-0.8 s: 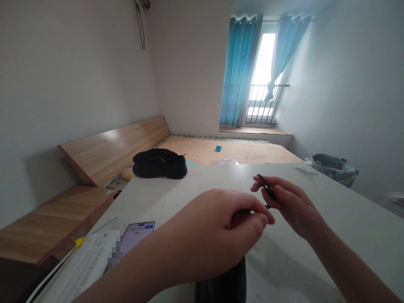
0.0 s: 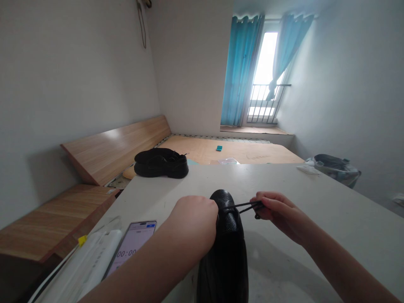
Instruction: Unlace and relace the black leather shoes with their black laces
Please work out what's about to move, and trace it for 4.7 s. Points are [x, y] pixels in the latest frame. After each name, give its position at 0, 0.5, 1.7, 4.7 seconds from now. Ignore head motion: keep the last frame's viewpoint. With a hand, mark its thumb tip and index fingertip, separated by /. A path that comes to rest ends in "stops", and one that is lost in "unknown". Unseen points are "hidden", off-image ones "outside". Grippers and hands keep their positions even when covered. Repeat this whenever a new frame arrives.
black leather shoe: [224, 251] [224, 251] [224, 257] [218, 214]
black shoelace: [251, 205] [275, 210] [251, 213] [241, 210]
left hand: [215, 217]/[211, 230] [208, 217]/[207, 226] [218, 221]/[218, 223] [204, 229]/[207, 237]
right hand: [258, 199]/[267, 214] [283, 184]/[293, 206] [248, 186]/[245, 204] unknown

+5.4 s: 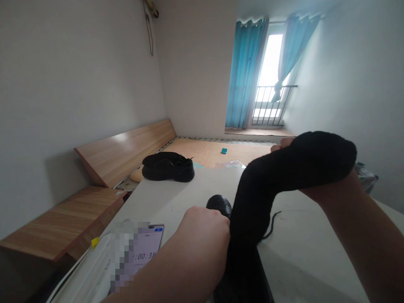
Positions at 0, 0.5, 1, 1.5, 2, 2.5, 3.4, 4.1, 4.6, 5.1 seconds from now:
black leather shoe: [221, 210] [239, 249] [229, 280] [227, 275] [231, 282] [228, 291] stops
black shoelace: [271, 225] [271, 225] [271, 225] [271, 225] [271, 225] [251, 215] [281, 199] [297, 182] [227, 196] hidden
black insole: [271, 181] [263, 215] [254, 251] [250, 251] [253, 248] [253, 248] [253, 248] [253, 248] [253, 248] [251, 266]
left hand: [220, 240]/[221, 249] [220, 247]/[223, 252] [219, 246]/[223, 255] [215, 244]/[223, 250] [218, 244]/[224, 249] [228, 236]/[238, 230] [248, 202]/[270, 196] [226, 195]/[244, 186] [204, 236]/[219, 245] [212, 234]/[218, 244]

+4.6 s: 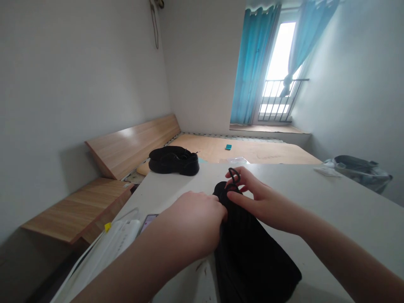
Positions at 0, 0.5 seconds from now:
left hand: [209, 223]/[223, 232] [217, 221]/[223, 230]
right hand: [226, 196]/[225, 182] [240, 228]/[242, 240]

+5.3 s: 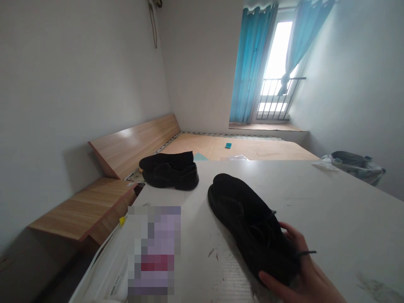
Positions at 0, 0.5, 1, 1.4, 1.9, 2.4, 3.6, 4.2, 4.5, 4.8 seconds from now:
black leather shoe: [247, 238] [240, 239] [233, 212] [251, 249] [246, 245] [246, 242] [253, 235] stops
black shoelace: [273, 231] [273, 231] [273, 231] [273, 231] [286, 260] [285, 256] [262, 166] [262, 165] [279, 154] [273, 154]
black insole: [249, 205] [249, 205] [249, 205] [237, 182] [237, 198] [237, 201] hidden hidden [256, 193] [256, 193]
right hand: [266, 267]/[278, 224] [256, 269]/[258, 226] [272, 211]/[261, 206] [237, 237]/[249, 234] [254, 247]/[253, 252] [251, 244]/[235, 232] [254, 162]/[238, 151] [248, 193]/[254, 218] [294, 142]/[301, 170] [295, 152]/[284, 175]

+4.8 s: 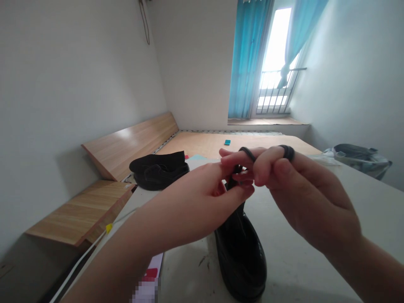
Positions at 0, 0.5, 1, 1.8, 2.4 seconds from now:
black shoelace: [254, 157] [264, 139] [293, 180] [267, 173] [254, 205]
black insole: [236, 221] [236, 221] [236, 221] [236, 206] [235, 210]
left hand: [253, 187]/[249, 191] [250, 168]/[251, 179] [244, 157]/[257, 145] [226, 183]/[236, 184] [220, 204]/[219, 209]
right hand: [280, 155]/[266, 186] [300, 131]/[271, 151] [262, 153]/[246, 154] [267, 179]/[273, 183] [225, 189]/[242, 194]

